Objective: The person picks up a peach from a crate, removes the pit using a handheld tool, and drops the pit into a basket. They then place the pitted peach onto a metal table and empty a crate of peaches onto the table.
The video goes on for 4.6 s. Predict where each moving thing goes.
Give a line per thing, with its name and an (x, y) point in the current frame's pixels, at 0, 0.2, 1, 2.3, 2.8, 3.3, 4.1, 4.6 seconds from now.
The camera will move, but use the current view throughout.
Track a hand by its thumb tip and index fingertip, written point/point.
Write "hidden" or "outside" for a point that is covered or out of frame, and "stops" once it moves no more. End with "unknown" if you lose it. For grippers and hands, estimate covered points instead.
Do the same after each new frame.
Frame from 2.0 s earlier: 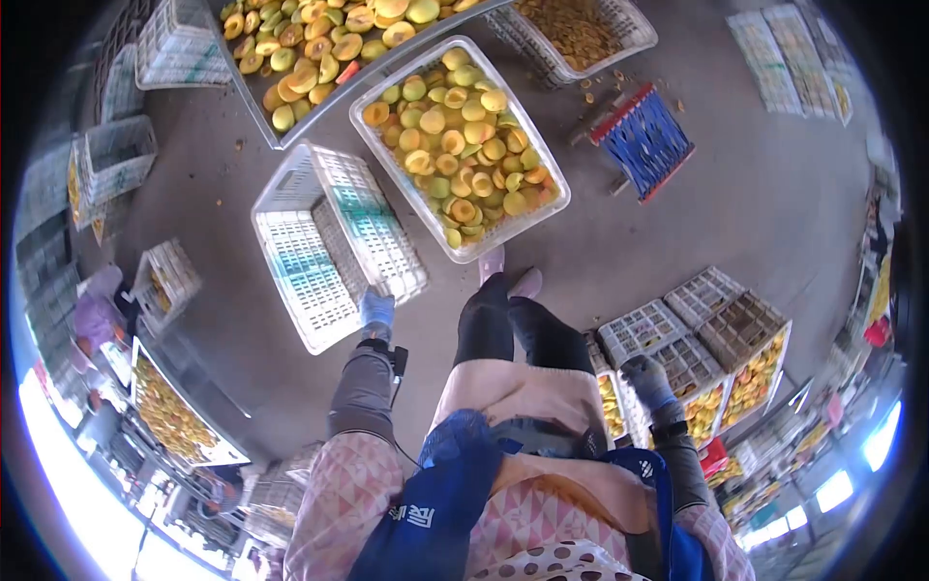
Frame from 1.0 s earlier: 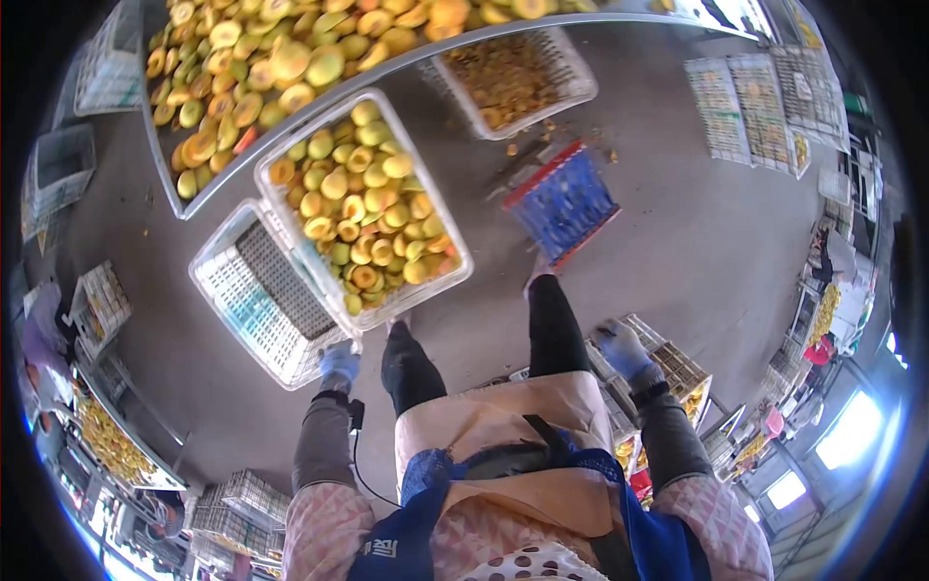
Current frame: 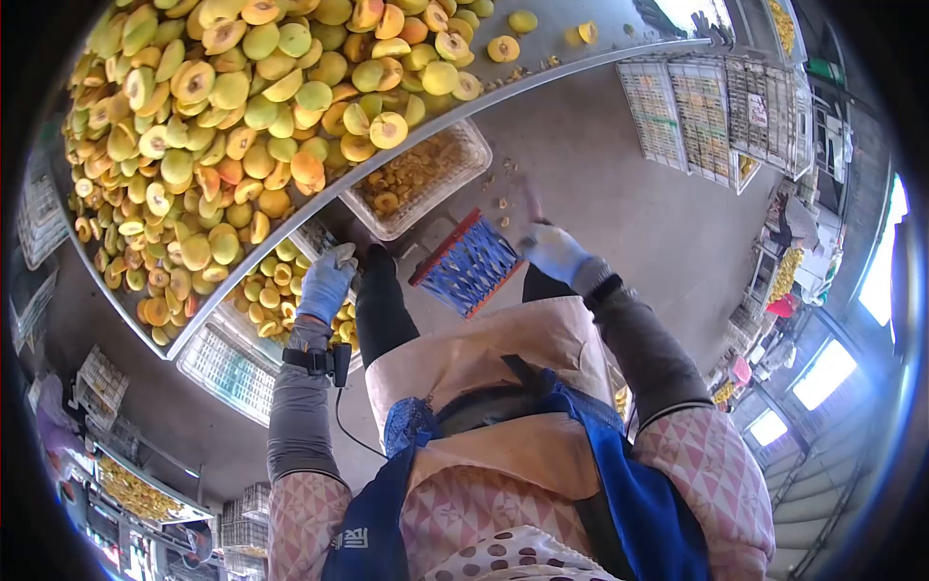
orange peach half: (356, 145) (356, 145) (356, 145) (306, 169) (401, 197) (422, 198) (411, 194) (402, 197)
white basket of peach pits: (417, 176) (417, 176) (428, 181) (468, 197) stops
left hand: (354, 262)/(351, 249) (374, 229)/(371, 219) (390, 160)/(387, 157) (324, 172)/(295, 165) (413, 223)/(380, 187) (425, 223)/(401, 173) (420, 191)/(403, 175) (407, 192)/(391, 179)
right hand: (522, 245)/(523, 246) (482, 180)/(483, 179) (420, 150)/(418, 148) (427, 204)/(422, 199) (427, 206)/(421, 184) (446, 206)/(432, 195) (434, 212)/(440, 195) (433, 222)/(437, 202)

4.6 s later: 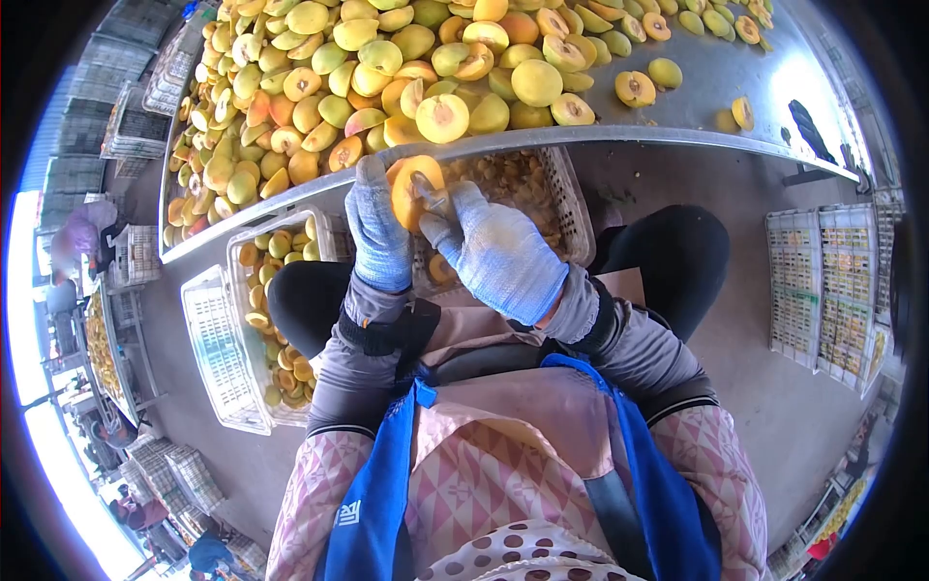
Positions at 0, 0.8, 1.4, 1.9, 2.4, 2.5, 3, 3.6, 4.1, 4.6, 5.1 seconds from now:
metal pitting tool: (427, 190) (427, 206) (439, 201) (434, 209) (438, 209) (442, 210) (459, 217) (443, 228) (478, 168) (498, 131) (459, 161)
orange peach half: (415, 190) (418, 191) (424, 184) (433, 189) (438, 190) (438, 189) (425, 192) (235, 294) hidden hidden hidden
yellow peach half: (441, 118) (441, 118) (441, 118) (441, 118) (441, 118) (441, 118) (441, 118) (441, 118) (443, 117) (458, 135) (438, 165)
left hand: (415, 174)/(403, 149) (383, 164)/(406, 159) (391, 169)/(417, 158) (412, 169)/(428, 168) (415, 168)/(432, 168) (416, 169)/(431, 169) (372, 162)/(418, 164) (226, 274)/(219, 270) (447, 127)/(412, 109) (458, 125)/(464, 114) (436, 146)/(433, 126)
right hand: (427, 229)/(451, 204) (433, 239)/(452, 211) (432, 224)/(441, 250) (437, 232)/(445, 241) (435, 227)/(440, 239) (438, 218)/(442, 239) (463, 226)/(467, 249) (455, 251)/(476, 235) (482, 196)/(502, 185) (491, 156)/(497, 141) (459, 199)/(480, 179)

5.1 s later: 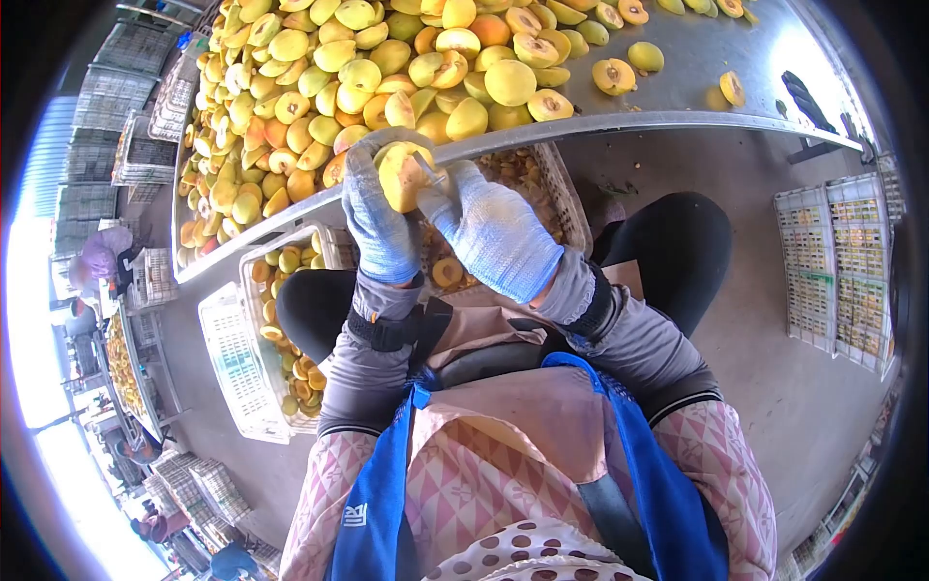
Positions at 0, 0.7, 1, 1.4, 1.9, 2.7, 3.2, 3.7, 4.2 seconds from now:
metal pitting tool: (427, 168) (436, 196) (435, 201) (435, 208) (436, 217) (437, 218) (439, 219) (431, 227) (425, 218)
yellow peach half: (405, 174) (420, 187) (419, 190) (418, 195) (417, 199) (421, 199) (422, 203) (416, 204) (404, 201)
left hand: (396, 157)/(396, 139) (416, 170)/(400, 148) (415, 176)/(405, 155) (412, 176)/(406, 161) (377, 171)/(415, 165) (399, 177)/(416, 171) (408, 179)/(416, 176) (392, 186)/(410, 180) (360, 182)/(394, 168)
right hand: (428, 204)/(449, 183) (430, 237)/(447, 203) (436, 236)/(456, 204) (443, 242)/(456, 209) (439, 243)/(448, 214) (445, 240)/(453, 214) (452, 242)/(456, 221) (443, 245)/(448, 222) (439, 245)/(445, 216)

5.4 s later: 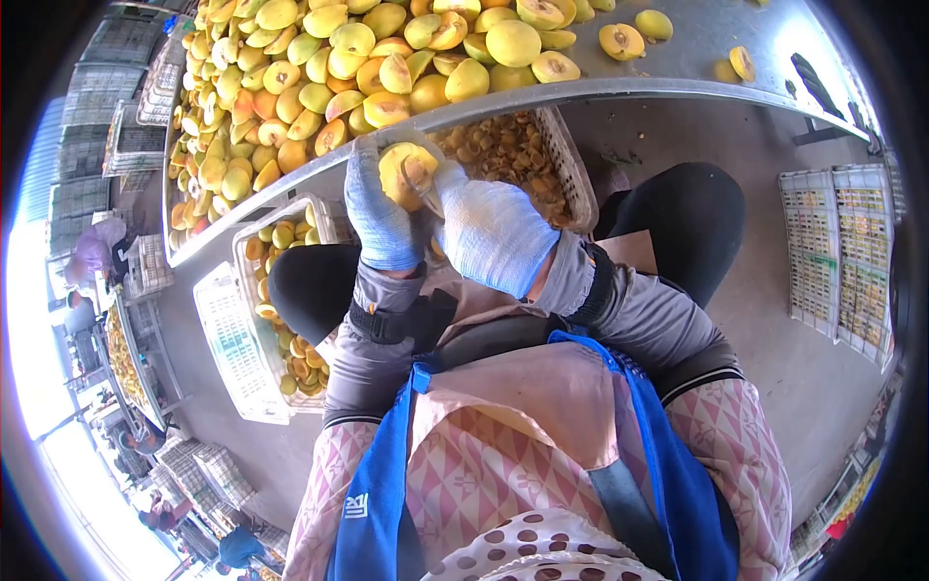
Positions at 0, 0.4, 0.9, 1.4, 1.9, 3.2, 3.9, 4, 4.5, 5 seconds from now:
metal pitting tool: (427, 195) (427, 201) (422, 199) (452, 152) (460, 138) (429, 198) (427, 210) (429, 206) (427, 210) (443, 158)
yellow peach half: (408, 174) (406, 177) (403, 177) (385, 169) (412, 175) (403, 178) (404, 188) (409, 186) (407, 188) (383, 182)
left hand: (421, 154)/(406, 142) (406, 160)/(398, 149) (354, 154)/(407, 146) (332, 152)/(374, 127) (413, 158)/(403, 134) (412, 155)/(394, 140) (396, 163)/(403, 154) (406, 162)/(405, 153) (392, 163)/(397, 152) (322, 161)/(366, 143)
right hand: (442, 220)/(449, 193) (435, 224)/(441, 196) (441, 219)/(442, 196) (418, 186)/(431, 152) (420, 175)/(430, 145) (429, 228)/(443, 196) (442, 235)/(447, 204) (448, 229)/(451, 201) (442, 228)/(447, 207) (416, 193)/(436, 162)

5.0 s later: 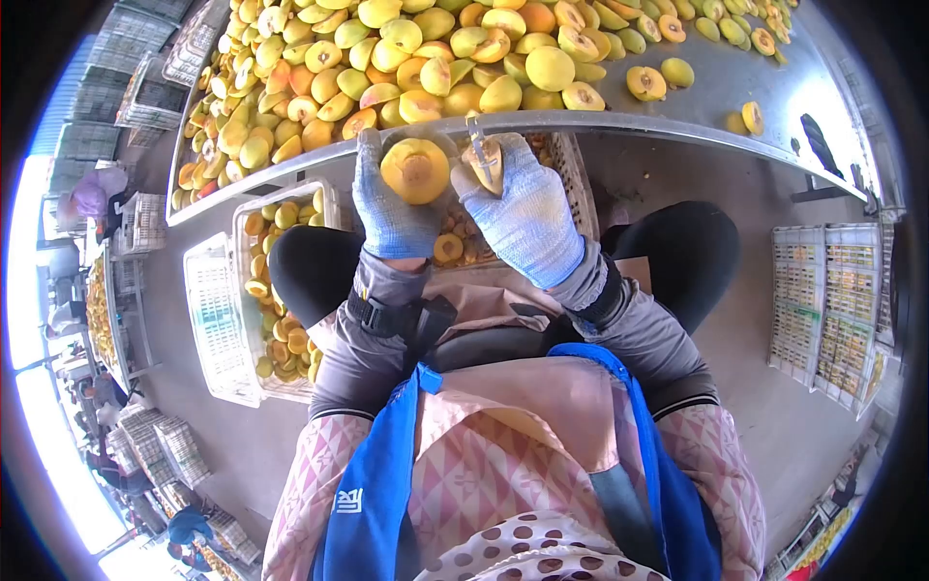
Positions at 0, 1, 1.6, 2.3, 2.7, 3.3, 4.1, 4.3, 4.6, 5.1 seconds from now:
metal pitting tool: (482, 155) (447, 196) (458, 211) stops
yellow peach half: (415, 170) (424, 181) (443, 187) (446, 187) (449, 187) (452, 186) (455, 185) stops
left hand: (363, 138)/(406, 130) (419, 161)/(425, 144) (436, 158)/(447, 148) (432, 159)/(456, 161) (438, 162)/(452, 161) (422, 151)/(455, 160) (427, 163)/(450, 154) (433, 151)/(448, 148) (441, 144)/(465, 143) (444, 148)/(448, 144)
right hand: (452, 182)/(474, 158) (424, 230)/(432, 207) (465, 236)/(472, 215) (472, 237)/(476, 208) (468, 235)/(469, 221) (466, 240)/(469, 222) (454, 253)/(444, 241) (457, 233)/(456, 221) (461, 237)/(449, 220) (451, 233)/(457, 220)

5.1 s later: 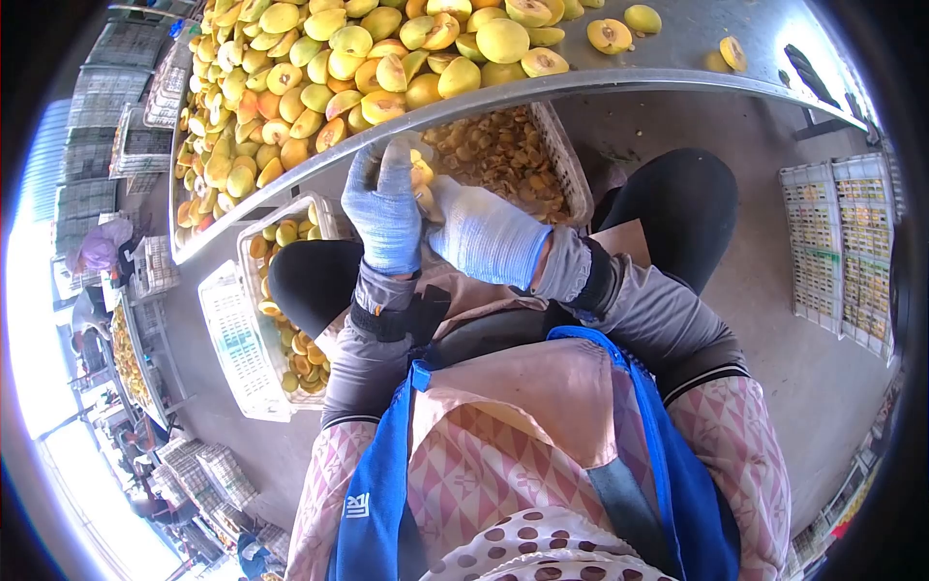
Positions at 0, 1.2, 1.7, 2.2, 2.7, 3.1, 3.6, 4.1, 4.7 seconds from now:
left hand: (396, 145)/(401, 140) (398, 146)/(409, 139) (401, 155)/(415, 147) (372, 142)/(411, 146) (375, 136)/(401, 136) (380, 132)/(405, 134) (380, 147)/(408, 150) (383, 142)/(417, 148) (376, 141)/(414, 147)
right hand: (423, 226)/(429, 212) (438, 229)/(431, 218) (436, 241)/(443, 246) (425, 232)/(425, 223) (434, 227)/(437, 208) (443, 215)/(445, 200) (437, 235)/(432, 206) (432, 225)/(439, 221) (418, 233)/(430, 231)

